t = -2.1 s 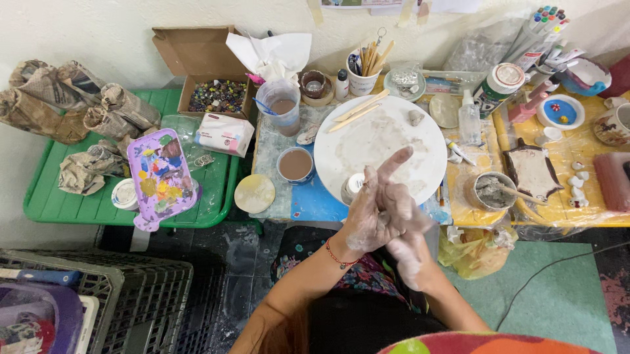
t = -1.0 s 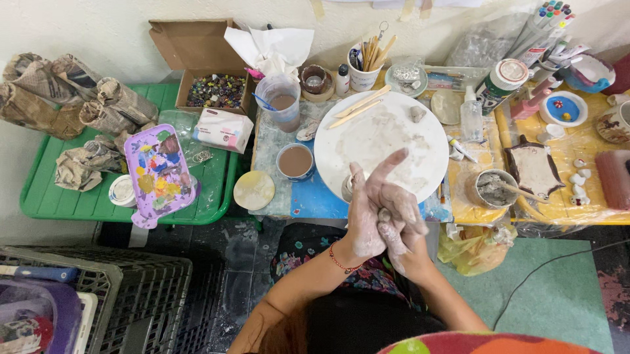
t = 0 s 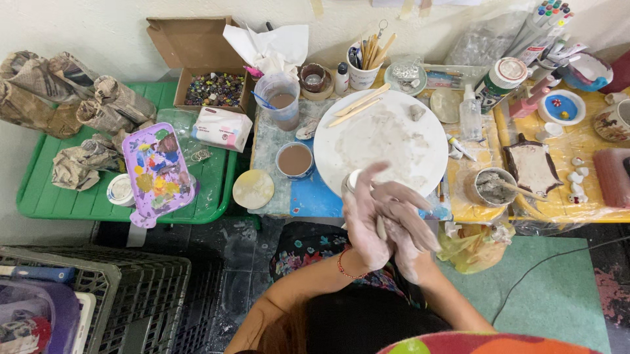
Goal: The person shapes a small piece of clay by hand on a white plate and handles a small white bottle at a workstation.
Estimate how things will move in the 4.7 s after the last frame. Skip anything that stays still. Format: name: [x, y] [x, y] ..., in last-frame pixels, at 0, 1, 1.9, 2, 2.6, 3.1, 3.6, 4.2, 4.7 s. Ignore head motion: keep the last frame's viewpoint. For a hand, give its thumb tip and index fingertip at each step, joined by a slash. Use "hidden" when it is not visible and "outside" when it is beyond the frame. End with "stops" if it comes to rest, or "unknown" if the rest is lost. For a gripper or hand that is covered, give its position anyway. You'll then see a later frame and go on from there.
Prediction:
left hand: [346, 193]/[390, 158] [340, 182]/[395, 160] [315, 161]/[368, 120] [310, 162]/[366, 119] [330, 171]/[379, 127] [321, 164]/[373, 129] [326, 175]/[380, 146] [341, 179]/[387, 166] [365, 181]/[403, 133]
right hand: [394, 225]/[385, 204] [378, 225]/[375, 204] [368, 224]/[378, 206] [368, 222]/[376, 208] [360, 216]/[417, 170] [389, 219]/[418, 172] [395, 226]/[389, 199] [389, 217]/[391, 192] [365, 212]/[405, 156]

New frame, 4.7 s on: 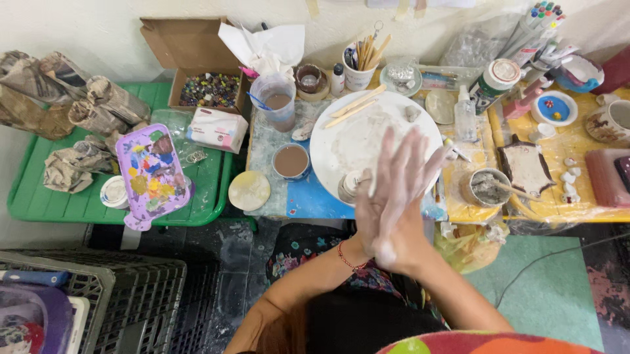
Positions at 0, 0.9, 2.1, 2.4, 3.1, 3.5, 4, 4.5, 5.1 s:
left hand: [365, 179]/[401, 133] [362, 169]/[402, 133] [365, 180]/[397, 137] [363, 166]/[396, 136] [359, 160]/[411, 128] [357, 170]/[413, 135] [376, 165]/[422, 147] [359, 165]/[415, 142] [351, 160]/[409, 130]
right hand: [364, 210]/[403, 155] [380, 211]/[414, 144] [381, 198]/[427, 150] [387, 205]/[418, 165] [398, 215]/[397, 192] [400, 217]/[395, 205] [401, 214]/[393, 213] [399, 214]/[388, 213] [397, 215]/[394, 203]

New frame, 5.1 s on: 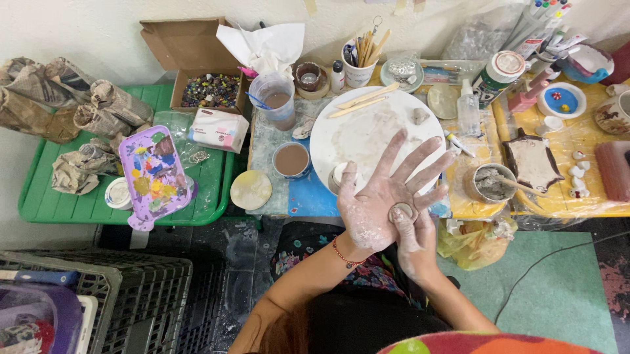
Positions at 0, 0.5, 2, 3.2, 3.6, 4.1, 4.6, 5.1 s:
small white bottle with clay base: [341, 177] [341, 177] [341, 177] [343, 189] [345, 195] [353, 198] [372, 200] [364, 220]
small piece of gray clay: [402, 211] [400, 218] [405, 225] [423, 220] [419, 215] [409, 222] [416, 218] [400, 240]
left hand: [346, 160]/[406, 128] [348, 162]/[406, 130] [365, 185]/[402, 179] [368, 213]/[357, 181] [373, 233]/[373, 184] [387, 227]/[376, 194] [376, 239]/[387, 184] [383, 259]/[374, 211]
right hand: [399, 213]/[396, 201] [392, 219]/[396, 194] [398, 238]/[414, 217] [439, 216]/[421, 226] [437, 220]/[415, 222] [411, 230]/[405, 226] [418, 228]/[415, 220] [412, 251]/[408, 234]

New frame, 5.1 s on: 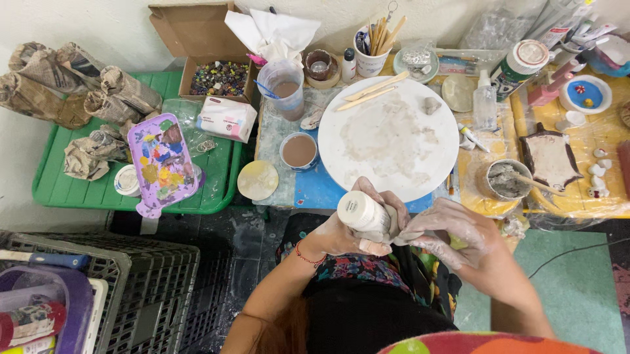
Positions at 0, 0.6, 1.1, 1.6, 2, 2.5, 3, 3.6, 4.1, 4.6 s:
small white bottle with clay base: [365, 215] [363, 213] [364, 211] [363, 203] [367, 205] [371, 201] [364, 199] [379, 213] [361, 224] [361, 225]
small piece of gray clay: [406, 236] [384, 236] [384, 234] [381, 222] [385, 223] [388, 221] [378, 220] hidden hidden hidden
left hand: [387, 255]/[379, 205] [379, 259]/[384, 211] [387, 256]/[384, 210] [373, 235]/[383, 200] [371, 230]/[393, 207] [360, 222]/[394, 205] [349, 222]/[386, 194] [397, 238]/[389, 190] [379, 227]/[370, 200] [346, 233]/[373, 204]
right hand: [418, 247]/[414, 230] [403, 249]/[388, 229] [393, 236]/[391, 192] [380, 219]/[375, 178] [377, 220]/[375, 187] [377, 231]/[382, 186] [381, 219]/[376, 183] [460, 173]/[418, 128] [440, 206]/[413, 138] [448, 210]/[418, 139]

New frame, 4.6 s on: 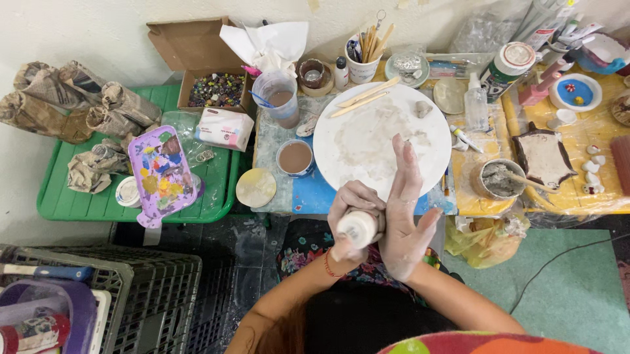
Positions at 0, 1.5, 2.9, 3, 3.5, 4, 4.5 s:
small white bottle with clay base: [358, 229] [374, 184] [389, 194] [388, 194] [385, 192] [390, 200] [387, 190]
left hand: [343, 237]/[370, 208] [338, 152]/[383, 160] [360, 172]/[388, 167] [362, 174]/[387, 165] [364, 166]/[386, 160] [362, 164]/[399, 172] [366, 161]/[406, 140]
right hand: [440, 211]/[409, 143] [366, 216]/[388, 162] [378, 213]/[394, 174] [378, 218]/[394, 173] [380, 225]/[396, 167] [386, 222]/[398, 175] [386, 224]/[402, 169]

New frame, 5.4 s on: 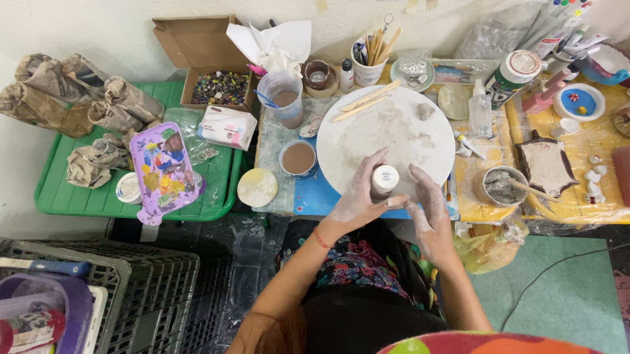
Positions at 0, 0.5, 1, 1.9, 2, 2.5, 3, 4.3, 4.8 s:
small white bottle with clay base: [384, 182] [370, 186] [374, 198] [385, 186] stops
small lump of gray clay: [424, 111] [424, 111] [424, 111] [424, 111] [424, 111] [414, 106] [385, 138] hidden hidden
left hand: [402, 203]/[382, 149] [392, 196]/[377, 166] [395, 206]/[376, 164] [341, 189]/[336, 148] [336, 180]/[332, 146] [352, 178]/[353, 153] [376, 134]/[385, 127] [344, 145]/[396, 123] [319, 164]/[343, 127]
right hand: [409, 204]/[415, 170] [423, 200]/[426, 175] [400, 212]/[415, 176] [384, 205]/[396, 175] [392, 205]/[400, 172] [405, 106]/[424, 86] [390, 148]/[390, 135] [384, 197]/[380, 197] [397, 186]/[406, 171]

